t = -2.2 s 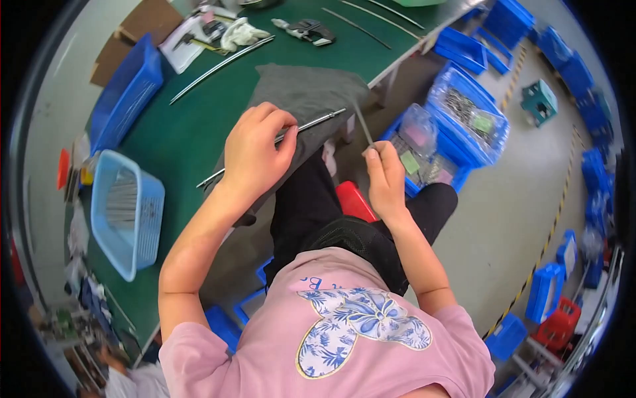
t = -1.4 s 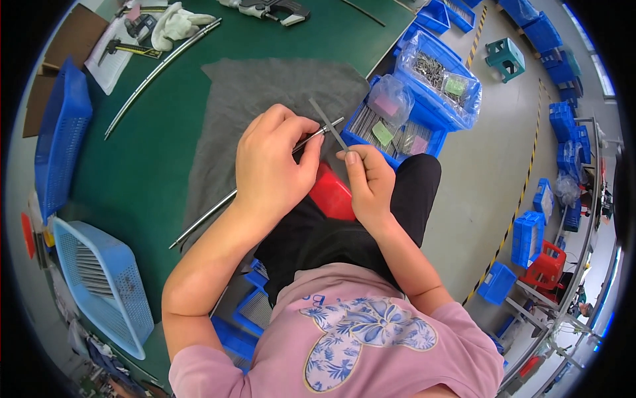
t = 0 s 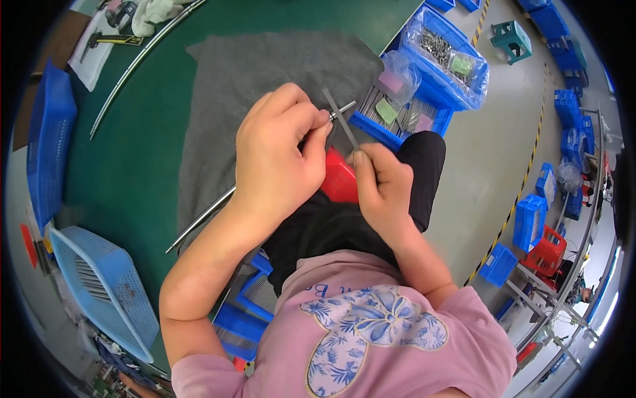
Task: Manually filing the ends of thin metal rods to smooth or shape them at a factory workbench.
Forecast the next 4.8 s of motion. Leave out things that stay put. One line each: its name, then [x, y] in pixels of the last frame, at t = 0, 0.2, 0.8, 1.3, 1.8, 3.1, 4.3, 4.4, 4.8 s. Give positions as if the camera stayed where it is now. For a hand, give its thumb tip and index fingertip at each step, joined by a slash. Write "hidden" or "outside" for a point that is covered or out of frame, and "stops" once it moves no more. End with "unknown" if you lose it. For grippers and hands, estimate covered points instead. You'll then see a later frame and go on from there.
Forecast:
flat metal hand file: [342, 120] [322, 91] [333, 103] [323, 88] [335, 103] [327, 100] [329, 111] [328, 106] [358, 154]
right hand: [351, 146]/[350, 152] [342, 136]/[343, 142] [344, 140]/[346, 146] [347, 134]/[352, 140] [346, 140]/[348, 146] [338, 140]/[342, 146] [337, 142]/[342, 149] [337, 140]/[343, 147] [365, 177]/[364, 177]

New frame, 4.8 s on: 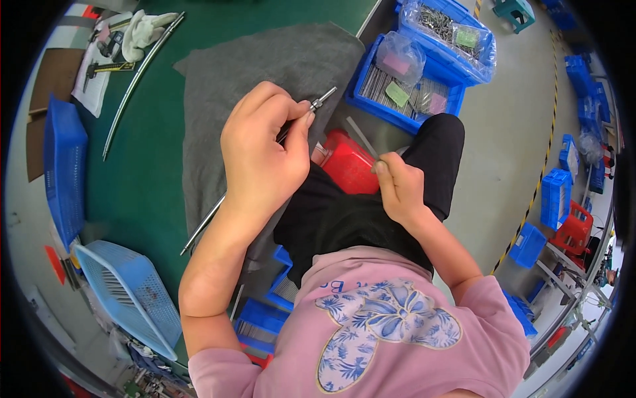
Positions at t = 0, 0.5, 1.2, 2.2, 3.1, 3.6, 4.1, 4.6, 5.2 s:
flat metal hand file: [364, 140] [365, 137] [363, 115] hidden [320, 81] [351, 55] [346, 65] [336, 109] [327, 120]
thin shiny metal rod: [254, 164] [248, 162] [126, 90] stops
thin shiny metal rod: hidden hidden hidden [232, 142] [231, 151] [241, 136] [239, 154] [249, 178] [252, 175]
left hand: [304, 117]/[298, 117] [298, 119]/[295, 116] [147, 122]/[141, 114] [147, 191]/[155, 170] [215, 207]/[202, 194] [281, 120]/[283, 111] [302, 127]/[300, 119] [305, 134]/[302, 129] [306, 137]/[307, 126]
right hand: [374, 163]/[374, 163] [377, 166]/[374, 171] [368, 153]/[365, 163] [324, 112]/[327, 116] [304, 107]/[307, 113] [342, 86]/[336, 94] [341, 102]/[334, 105] [353, 140]/[348, 140] [337, 151]/[335, 152]

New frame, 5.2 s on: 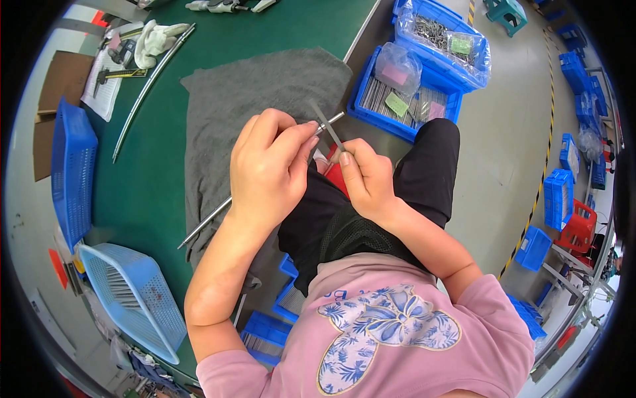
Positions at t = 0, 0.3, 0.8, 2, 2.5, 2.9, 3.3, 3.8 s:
flat metal hand file: [328, 126] [321, 116] [322, 109] [327, 107] [339, 130] [326, 139] [296, 142] [312, 109]
thin shiny metal rod: [258, 176] [260, 176] [260, 177] [258, 178] [260, 181] [266, 167] [236, 182] [257, 178]
left hand: [308, 140]/[309, 129] [310, 140]/[315, 130] [312, 141]/[314, 132] [312, 139]/[313, 130] [313, 142]/[314, 133] [307, 134]/[312, 125] [269, 139]/[271, 138] [302, 139]/[304, 132]
right hand: [338, 155]/[336, 156] [337, 149]/[335, 148] [337, 145]/[335, 147] [333, 138]/[334, 144] [340, 153]/[342, 160] [329, 145]/[335, 148] [308, 158]/[315, 158] [321, 137]/[322, 143]

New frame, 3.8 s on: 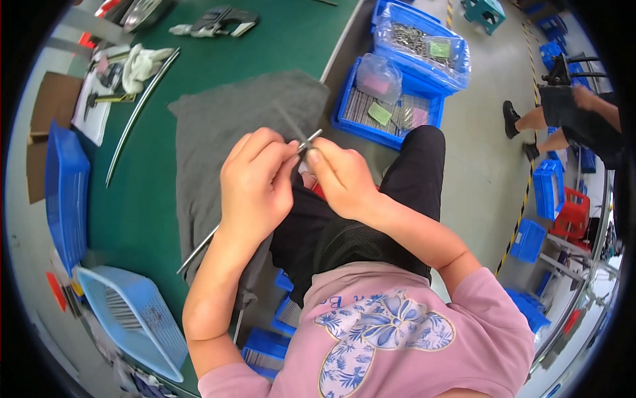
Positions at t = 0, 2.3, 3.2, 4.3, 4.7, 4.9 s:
flat metal hand file: [296, 128] [312, 138] [303, 136] [324, 144] [329, 134] [333, 106]
right hand: [306, 155]/[308, 161] [321, 165]/[325, 168] [310, 161]/[317, 166] [340, 175]/[339, 188] [347, 163]/[343, 186] [337, 138]/[333, 153]

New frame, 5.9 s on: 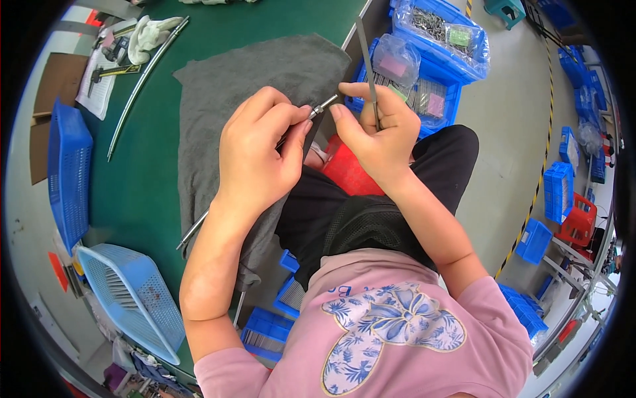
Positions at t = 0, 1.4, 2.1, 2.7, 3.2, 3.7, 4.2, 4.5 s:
flat metal hand file: [369, 72] hidden [396, 56] [320, 79] [334, 52] [362, 90] [327, 117] [324, 121]
thin shiny metal rod: [253, 165] [246, 180] [268, 173] [240, 183] [242, 177] [256, 163] [253, 176] [250, 175]
left hand: [304, 125]/[302, 119] [294, 141]/[298, 137] [311, 148]/[312, 138] [290, 134]/[288, 131] [286, 135]/[283, 133] [308, 122]/[305, 118] [307, 132]/[306, 127] [302, 133]/[302, 128]
right hand: [335, 108]/[341, 86] [309, 131]/[313, 133] [371, 100]/[369, 101] [305, 113]/[312, 117] [316, 81]/[333, 89] [377, 120]/[359, 143] [347, 142]/[343, 165] [338, 147]/[340, 165]

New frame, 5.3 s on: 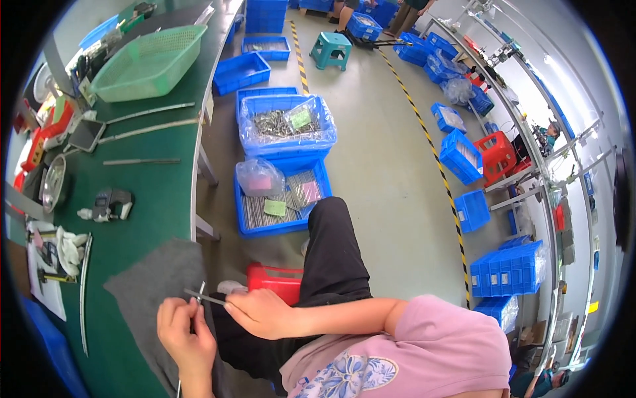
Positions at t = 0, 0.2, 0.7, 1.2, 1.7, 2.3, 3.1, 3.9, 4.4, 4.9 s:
flat metal hand file: [207, 298] [217, 276] [212, 270] [221, 262] [212, 273] [218, 276] [206, 268] [221, 269] [199, 262] [198, 263]
thin shiny metal rod: [186, 348] [187, 335] [189, 336] stops
left hand: [197, 307]/[194, 309] [205, 292]/[201, 292] unknown
right hand: [223, 304]/[232, 307] [235, 293]/[244, 296] [235, 292]/[244, 301] [254, 280]/[236, 265] [250, 283]/[229, 275] [265, 293]/[234, 287] [253, 287]/[222, 283] [252, 286]/[229, 282] [248, 285]/[218, 281] [247, 287]/[214, 282]

